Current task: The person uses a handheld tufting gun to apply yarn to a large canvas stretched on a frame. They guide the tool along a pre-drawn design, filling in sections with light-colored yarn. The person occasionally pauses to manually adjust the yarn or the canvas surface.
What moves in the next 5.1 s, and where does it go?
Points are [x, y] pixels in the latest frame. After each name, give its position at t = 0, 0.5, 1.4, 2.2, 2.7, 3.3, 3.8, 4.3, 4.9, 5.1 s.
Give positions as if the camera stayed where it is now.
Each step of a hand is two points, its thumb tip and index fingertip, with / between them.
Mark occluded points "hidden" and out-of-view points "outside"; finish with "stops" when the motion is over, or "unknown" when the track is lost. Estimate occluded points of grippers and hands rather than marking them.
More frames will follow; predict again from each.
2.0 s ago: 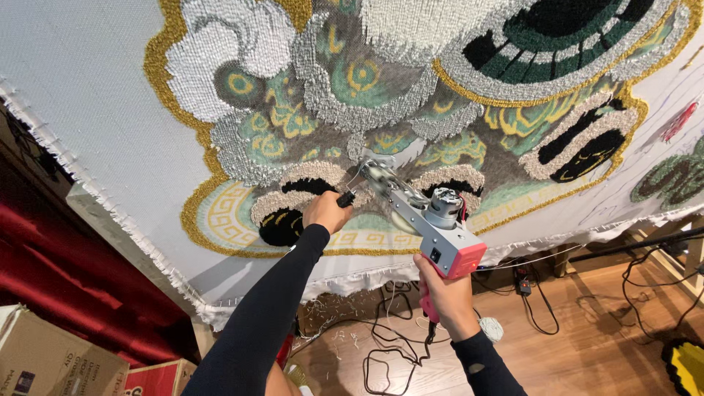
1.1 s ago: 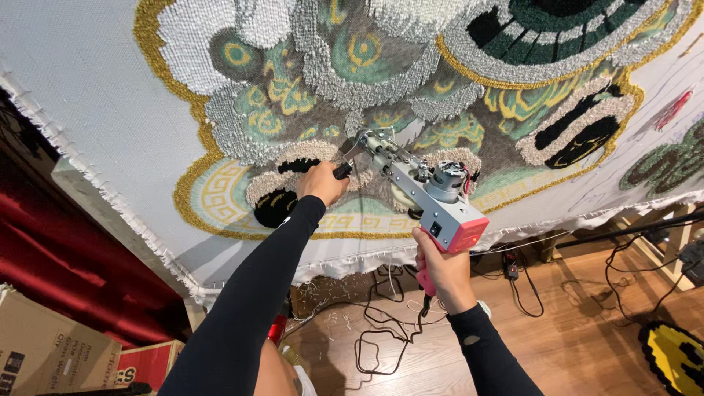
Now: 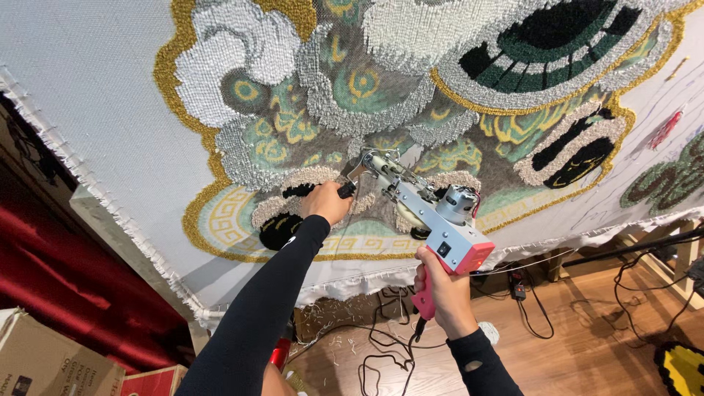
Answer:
pink and silver tufting gun: [438, 225] [441, 224] [484, 246] [466, 243] [455, 236] [433, 232] [432, 232] [432, 225] stops
left hand: [350, 199]/[345, 197] [358, 203]/[347, 202] [410, 232]/[408, 239] [395, 240]/[399, 243] [391, 232]/[391, 235] [358, 211]/[348, 213] [354, 209]/[347, 208] [354, 201]/[347, 201] stops
right hand: [422, 251]/[421, 255] [428, 251]/[426, 253] [493, 288]/[474, 284] [474, 277]/[460, 279] [461, 268]/[450, 270] [421, 259]/[422, 264] [415, 259]/[416, 263] [415, 252]/[417, 259] stops

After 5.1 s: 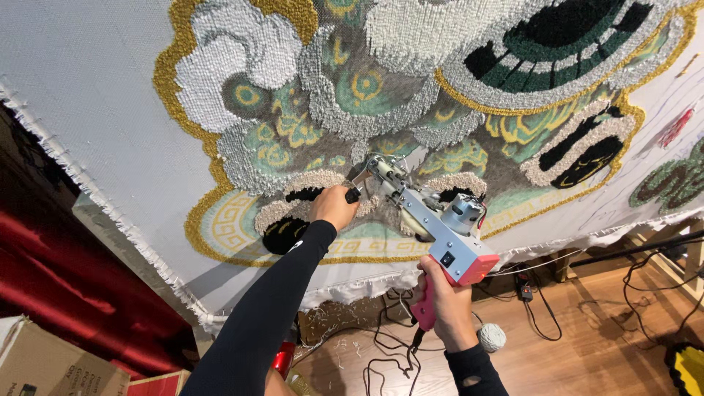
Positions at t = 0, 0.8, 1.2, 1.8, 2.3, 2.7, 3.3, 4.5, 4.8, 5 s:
pink and silver tufting gun: [442, 231] [482, 234] [502, 247] [498, 253] [482, 253] [477, 249] [479, 248] [477, 244] [471, 242] [466, 245]
left hand: [358, 204]/[351, 203] [413, 217]/[410, 206] [426, 226]/[429, 231] [421, 234]/[425, 238] [407, 248]/[409, 253] [402, 246]/[402, 251] [405, 246]/[405, 248] [404, 241]/[404, 243] [404, 237]/[403, 241] [402, 234]/[401, 239]
right hand: [427, 260]/[424, 266] [488, 273]/[474, 272] [514, 288]/[497, 283] [510, 294]/[487, 289] [492, 292]/[472, 290] [484, 286]/[468, 285] [490, 285]/[470, 284] [487, 279]/[470, 279] [479, 279]/[467, 280] [467, 280]/[464, 282]

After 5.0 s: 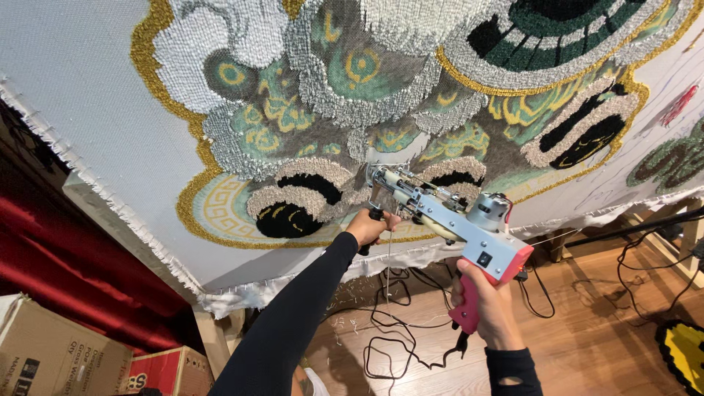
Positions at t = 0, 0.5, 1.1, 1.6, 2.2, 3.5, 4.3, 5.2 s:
pink and silver tufting gun: [462, 229] [425, 226] [423, 226] [426, 223] [431, 217] [458, 213] [493, 235] [469, 232]
left hand: [398, 218]/[396, 222] [358, 198]/[342, 197] [348, 190]/[336, 185] [351, 188]/[336, 181] [350, 181]/[339, 175] [386, 192]/[376, 188] [423, 215]/[422, 216] [400, 222]/[401, 231]
right hand: [462, 264]/[459, 266] [412, 259]/[416, 263] [408, 257]/[410, 267] [410, 254]/[413, 265] [412, 248]/[414, 259] [449, 251]/[447, 252] [503, 278]/[485, 273] [476, 268]/[460, 268]

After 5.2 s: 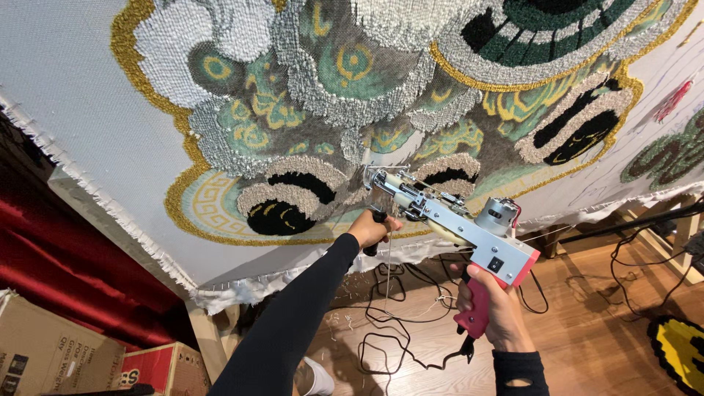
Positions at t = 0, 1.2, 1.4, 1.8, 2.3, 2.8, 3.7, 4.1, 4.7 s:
pink and silver tufting gun: [465, 231] [435, 217] [435, 216] [440, 215] [448, 212] [502, 227] [479, 236] [475, 232] [443, 221]
left hand: [396, 220]/[397, 229] [372, 193]/[377, 190] [372, 192]/[377, 190] [365, 189]/[373, 188] [381, 187]/[385, 183] [423, 200]/[424, 201] [407, 225]/[408, 230] [403, 223]/[403, 229] [386, 199]/[382, 207]
right hand: [471, 269]/[455, 268] [419, 246]/[420, 254] [420, 246]/[420, 251] [424, 245]/[423, 252] [436, 244]/[432, 244] [512, 270]/[492, 262] [487, 274]/[466, 272] [483, 270]/[463, 269] [434, 254]/[431, 256]

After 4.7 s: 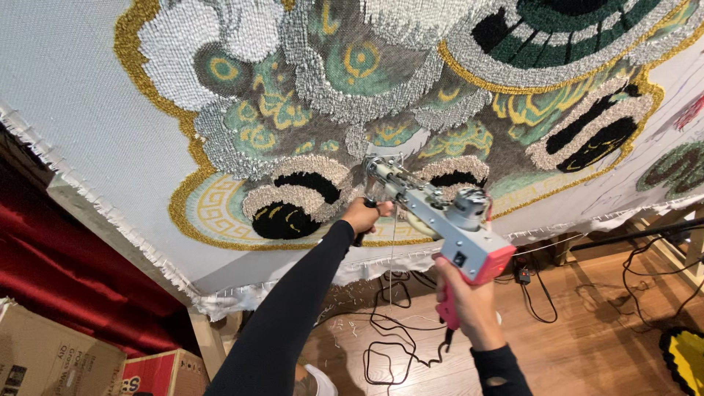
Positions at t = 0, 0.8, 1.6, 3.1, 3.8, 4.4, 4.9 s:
pink and silver tufting gun: [450, 228] [444, 224] [487, 230] [472, 235] [445, 227] [452, 218] [484, 232]
left hand: [392, 204]/[387, 211] [381, 192]/[371, 202] [414, 206]/[415, 203] [409, 222]/[406, 226] [387, 198]/[388, 198] [388, 188]/[391, 191] [414, 207]/[411, 205]
right hand: [442, 262]/[439, 264] [429, 257]/[428, 262] [492, 277]/[485, 273] [477, 276]/[463, 273] [435, 261]/[437, 269] [438, 251]/[436, 257] [490, 278]/[489, 280]

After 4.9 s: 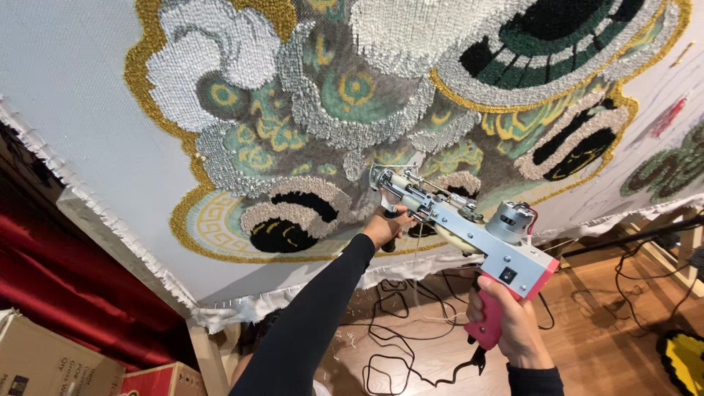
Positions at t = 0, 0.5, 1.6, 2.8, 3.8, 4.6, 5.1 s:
pink and silver tufting gun: [477, 238] [502, 248] [474, 244] [438, 236] [454, 234] [487, 252] [477, 248]
left hand: [410, 216]/[408, 215] [432, 227]/[425, 226] [413, 240]/[402, 242] [383, 208]/[385, 210] [396, 208]/[394, 202] [417, 233]/[415, 234] [416, 235]/[408, 241]
right hand: [483, 281]/[482, 283] [512, 295]/[491, 286] [486, 283]/[466, 284] [426, 265]/[428, 275] [447, 270]/[443, 269] [498, 295]/[473, 291] [485, 287]/[465, 286]

